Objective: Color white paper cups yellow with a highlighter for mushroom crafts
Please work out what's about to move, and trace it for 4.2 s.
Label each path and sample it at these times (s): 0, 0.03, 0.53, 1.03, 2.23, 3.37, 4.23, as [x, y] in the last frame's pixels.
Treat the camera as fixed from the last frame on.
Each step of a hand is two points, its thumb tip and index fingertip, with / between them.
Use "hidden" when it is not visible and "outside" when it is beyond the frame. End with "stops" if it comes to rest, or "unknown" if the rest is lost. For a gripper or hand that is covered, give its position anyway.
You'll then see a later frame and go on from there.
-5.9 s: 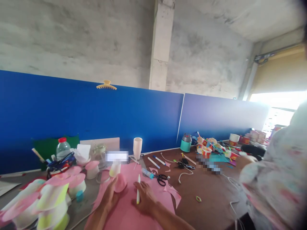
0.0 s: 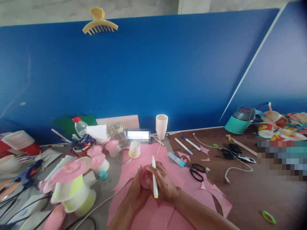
white highlighter with yellow end: [154, 177] [155, 177] [156, 182] [155, 187] [165, 165] [142, 141] [150, 150]
white paper cup partly colored yellow: [134, 149] [134, 149] [134, 149] [134, 149] [134, 149] [134, 149] [146, 164]
pink paper mushroom cap: [146, 177] [146, 177] [145, 176] [145, 176] [154, 172] [148, 179] [148, 179]
right hand: [149, 180]/[145, 170] [149, 180]/[145, 169] [149, 190]/[143, 173] [148, 188]/[143, 179] [161, 164]/[156, 158] [137, 147]/[137, 135] [140, 156]/[142, 146]

